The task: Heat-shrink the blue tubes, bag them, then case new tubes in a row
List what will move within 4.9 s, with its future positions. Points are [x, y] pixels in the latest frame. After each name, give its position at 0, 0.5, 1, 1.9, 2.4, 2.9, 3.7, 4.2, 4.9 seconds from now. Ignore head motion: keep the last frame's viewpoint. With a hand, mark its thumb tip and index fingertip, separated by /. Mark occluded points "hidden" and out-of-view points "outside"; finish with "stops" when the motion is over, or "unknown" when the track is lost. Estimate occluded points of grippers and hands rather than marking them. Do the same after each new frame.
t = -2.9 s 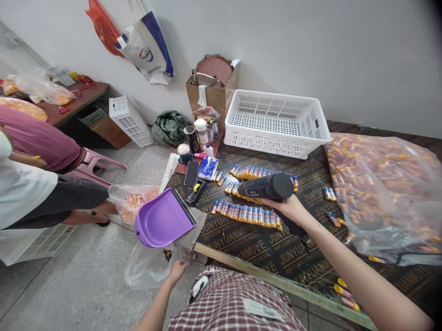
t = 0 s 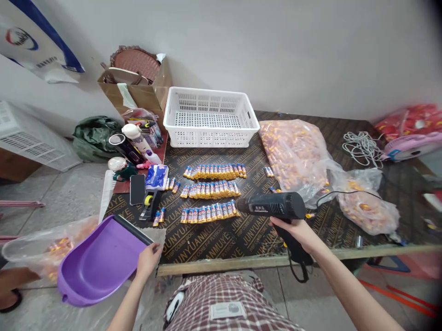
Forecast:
black heat gun: [275, 205] [283, 203] [302, 202] [378, 182] [367, 187] [330, 175] [283, 159] [269, 149] [228, 148]
small blue and yellow tube: [267, 172] [267, 172] [267, 172] [267, 172] [259, 169] [250, 166] [246, 174] stops
left hand: [161, 248]/[160, 246] [173, 291]/[174, 294] unknown
right hand: [271, 221]/[272, 223] [281, 214]/[279, 217] [303, 211]/[300, 213] [373, 188]/[361, 188] [363, 194]/[352, 195] unknown

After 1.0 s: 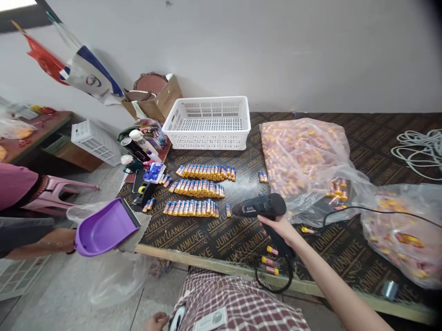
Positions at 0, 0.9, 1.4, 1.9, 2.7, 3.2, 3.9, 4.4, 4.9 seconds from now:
black heat gun: [262, 207] [362, 193] [356, 200] [307, 180] [259, 160] [239, 148] [194, 147] [205, 149] [209, 144]
small blue and yellow tube: [261, 177] [261, 177] [250, 172] [240, 168] [234, 176] stops
right hand: [258, 216]/[261, 219] [350, 199]/[342, 198] [344, 208]/[336, 207] unknown

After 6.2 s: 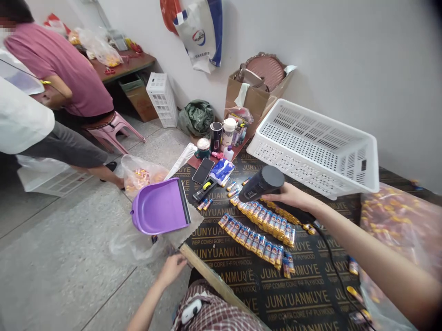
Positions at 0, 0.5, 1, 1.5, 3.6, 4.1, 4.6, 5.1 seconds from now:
black heat gun: [262, 184] [279, 197] [251, 202] [279, 236] outside [365, 303] [293, 247] outside
left hand: [184, 260]/[186, 262] [210, 209]/[208, 206] [203, 216]/[203, 213] [189, 250]/[190, 246] unknown
right hand: [263, 197]/[261, 187] [278, 214]/[275, 202] [251, 217]/[249, 210] [283, 259]/[275, 240] outside [364, 325]/[353, 323] [294, 271]/[288, 252] outside

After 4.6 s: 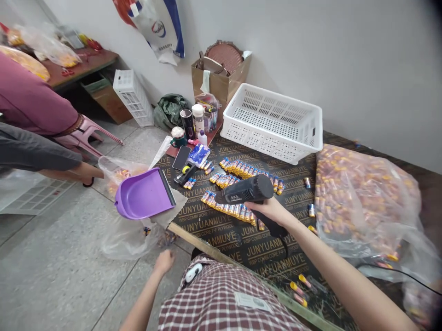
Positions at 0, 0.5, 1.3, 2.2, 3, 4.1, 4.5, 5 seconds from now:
black heat gun: [247, 190] [328, 234] [347, 253] [261, 207] [302, 228] [213, 183] [235, 195] [308, 234]
left hand: [176, 250]/[178, 254] [239, 209]/[230, 191] [239, 210]/[233, 198] [214, 229]/[210, 220] [235, 244]/[236, 231] [170, 218]/[172, 215] [174, 215]/[176, 213] [186, 216]/[186, 215]
right hand: [247, 204]/[246, 196] [320, 244]/[317, 248] [337, 262]/[331, 267] [258, 220]/[259, 220] [294, 240]/[295, 245] [211, 193]/[213, 187] [231, 206]/[236, 210] [295, 243]/[297, 251]

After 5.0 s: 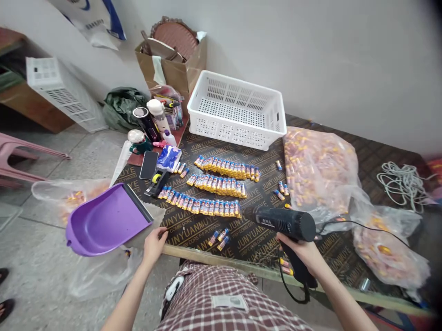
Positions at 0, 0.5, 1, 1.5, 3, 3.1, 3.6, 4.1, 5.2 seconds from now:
black heat gun: [287, 222] [276, 222] [322, 238] [295, 224] [293, 217] [304, 219] [290, 219] [243, 205] [256, 215]
small blue and yellow tube: hidden hidden hidden hidden hidden [212, 211] [200, 225] [196, 227] [196, 227]
left hand: [166, 232]/[167, 229] [178, 232]/[180, 230] [242, 217]/[247, 205] [231, 210]/[226, 200] [209, 210]/[205, 209] [208, 213]/[205, 212] [201, 230]/[198, 230] [166, 239]/[168, 239] [186, 211]/[187, 212]
right hand: [277, 234]/[279, 240] [274, 236]/[273, 239] [310, 247]/[305, 250] [289, 234]/[287, 238] [289, 227]/[288, 230] [298, 227]/[297, 230] [286, 228]/[285, 231] [240, 219]/[241, 220] [257, 230]/[260, 231]

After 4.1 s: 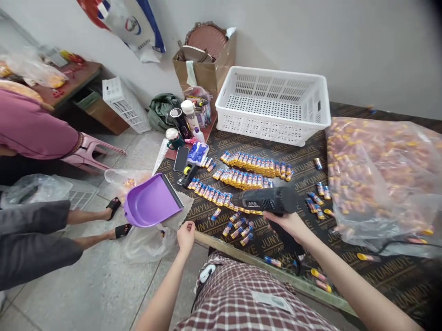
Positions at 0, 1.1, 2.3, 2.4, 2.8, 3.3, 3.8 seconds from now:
black heat gun: [268, 200] [283, 212] [303, 221] [299, 217] [271, 208] [225, 191] [285, 219]
left hand: [193, 224]/[195, 225] [211, 202]/[212, 203] [241, 211]/[239, 202] [236, 206]/[231, 194] [228, 224]/[230, 212] [182, 213]/[180, 205] [199, 216]/[194, 208]
right hand: [264, 213]/[266, 215] [284, 226]/[286, 229] [297, 232]/[297, 235] [292, 230]/[293, 233] [269, 220]/[269, 220] [222, 203]/[225, 196] [281, 230]/[282, 226]

